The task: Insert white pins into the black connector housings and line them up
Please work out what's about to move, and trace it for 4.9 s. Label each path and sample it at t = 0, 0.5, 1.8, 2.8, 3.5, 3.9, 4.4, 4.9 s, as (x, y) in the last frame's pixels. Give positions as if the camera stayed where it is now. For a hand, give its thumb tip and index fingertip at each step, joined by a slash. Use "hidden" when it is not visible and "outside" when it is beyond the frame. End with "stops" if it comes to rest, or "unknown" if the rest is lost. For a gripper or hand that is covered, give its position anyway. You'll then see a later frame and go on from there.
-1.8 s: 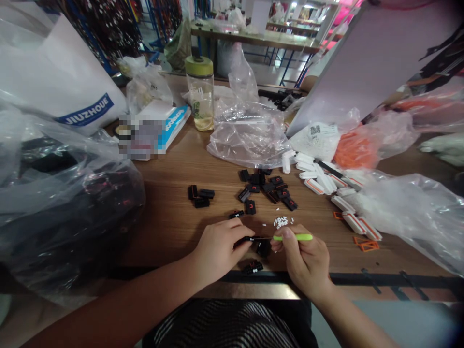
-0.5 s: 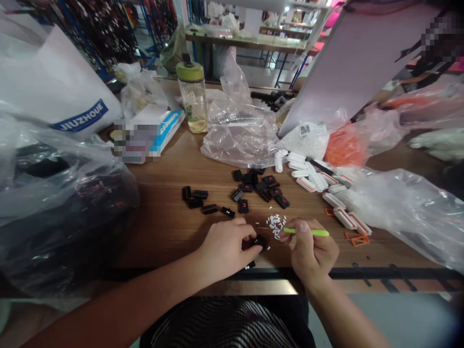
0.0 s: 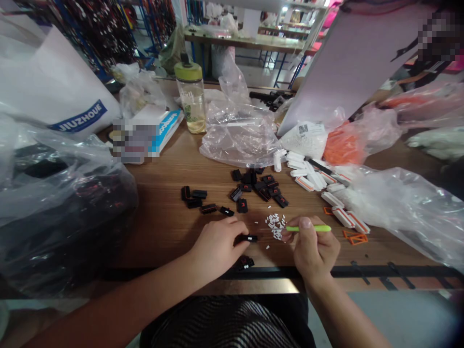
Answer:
green-handled pick tool: (308, 228) (284, 232) (284, 238) (304, 235) (289, 237) (286, 238) (287, 240) (292, 239)
black connector housing: (247, 238) (240, 239) (241, 240) (195, 223) (189, 216) stops
black connector housing: (244, 263) (244, 263) (244, 263) (244, 263) (242, 240) stops
left hand: (245, 243)/(247, 240) (238, 243)/(242, 241) (239, 243)/(242, 243) (203, 223)/(200, 219) (243, 242)/(250, 237) stops
right hand: (301, 220)/(286, 228) (276, 227)/(268, 236) (275, 233)/(266, 241) (297, 229)/(284, 234) (279, 231)/(271, 239) (277, 232)/(268, 240) (278, 233)/(269, 242) (281, 232)/(271, 241)

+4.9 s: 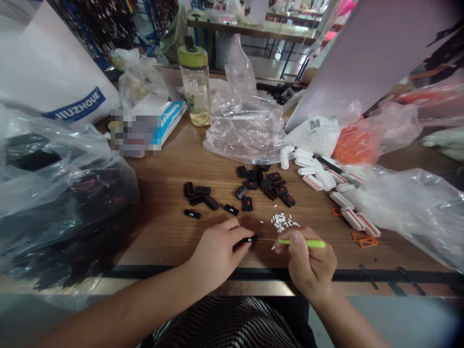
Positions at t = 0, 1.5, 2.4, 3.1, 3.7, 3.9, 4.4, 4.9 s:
green-handled pick tool: (302, 243) (286, 278) (299, 260) (295, 247) (293, 246) (293, 247) (294, 264) (298, 256)
right hand: (290, 234)/(278, 243) (277, 264)/(266, 265) (289, 251)/(278, 255) (286, 241)/(276, 247) (286, 241)/(275, 249) (284, 241)/(274, 248) (284, 255)/(273, 258) (288, 248)/(275, 252)

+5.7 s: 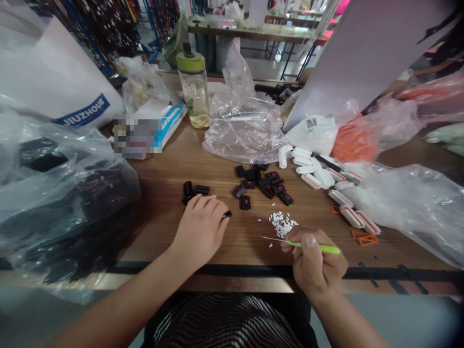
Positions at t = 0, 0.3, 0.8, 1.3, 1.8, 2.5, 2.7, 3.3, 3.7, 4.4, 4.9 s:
green-handled pick tool: (314, 246) (331, 243) (329, 231) hidden hidden hidden (335, 228) stops
black connector housing: (225, 215) (201, 203) stops
black connector housing: (245, 202) (245, 202) (246, 200) (245, 226) (247, 233) (248, 231) (248, 232) (245, 232) (244, 232) (243, 231) (248, 233)
left hand: (225, 216)/(228, 214) (207, 204)/(207, 199) (234, 208)/(247, 208) (247, 229)/(253, 226) (249, 235)/(256, 232) (245, 235)/(248, 230) (245, 236)/(247, 234) stops
right hand: (305, 238)/(288, 243) (318, 231)/(303, 233) (318, 227)/(319, 219) (290, 213)/(286, 214) (302, 213)/(294, 215) (292, 215)/(292, 220) (266, 227)/(268, 233) (254, 231)/(258, 239) (253, 230)/(255, 239) (250, 235)/(249, 238) (262, 233)/(263, 239)

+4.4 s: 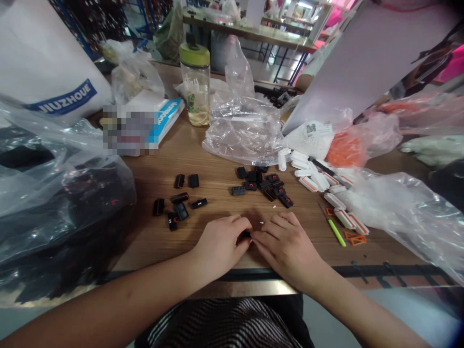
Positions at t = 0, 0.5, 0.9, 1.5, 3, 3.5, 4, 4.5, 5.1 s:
right hand: (255, 239)/(253, 241) (267, 237)/(269, 243) (264, 240)/(263, 243) (261, 238)/(260, 242) (263, 244)/(253, 242) (278, 208)/(277, 212) (262, 237)/(261, 241) (256, 239)/(259, 246) (262, 241)/(256, 247)

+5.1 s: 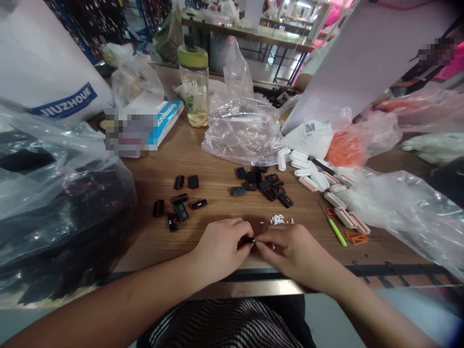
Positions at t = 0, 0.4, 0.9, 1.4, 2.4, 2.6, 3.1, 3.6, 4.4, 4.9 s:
black connector housing: (238, 191) (238, 192) (245, 197) (239, 203) (250, 225) (249, 225) (246, 226) (247, 225) (249, 226) (245, 227)
left hand: (247, 242)/(250, 243) (253, 253)/(252, 247) (244, 207)/(245, 210) (242, 208)/(247, 201) (246, 229)/(249, 223) (244, 230)/(245, 227) (244, 231)/(245, 229) stops
right hand: (261, 241)/(255, 247) (243, 195)/(236, 190) (249, 202)/(246, 185) (266, 202)/(258, 200) (264, 221)/(263, 226) (262, 220)/(262, 226) (255, 224)/(258, 230) (255, 225)/(253, 229) (270, 216)/(270, 224) (253, 225)/(255, 230)

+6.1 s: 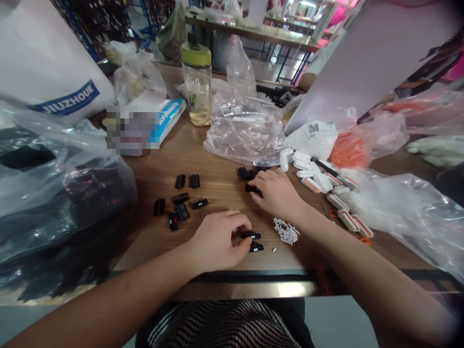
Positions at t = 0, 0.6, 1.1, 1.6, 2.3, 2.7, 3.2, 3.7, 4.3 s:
black connector housing: (252, 189) (246, 216) stops
left hand: (245, 237)/(249, 233) (243, 219)/(243, 217) stops
right hand: (253, 192)/(250, 189) (262, 207)/(256, 210) (300, 222)/(307, 232) (300, 220)/(304, 231) (255, 218)/(256, 222) (256, 218)/(255, 224) (266, 221)/(259, 222) (303, 225)/(305, 234) (310, 221)/(304, 223)

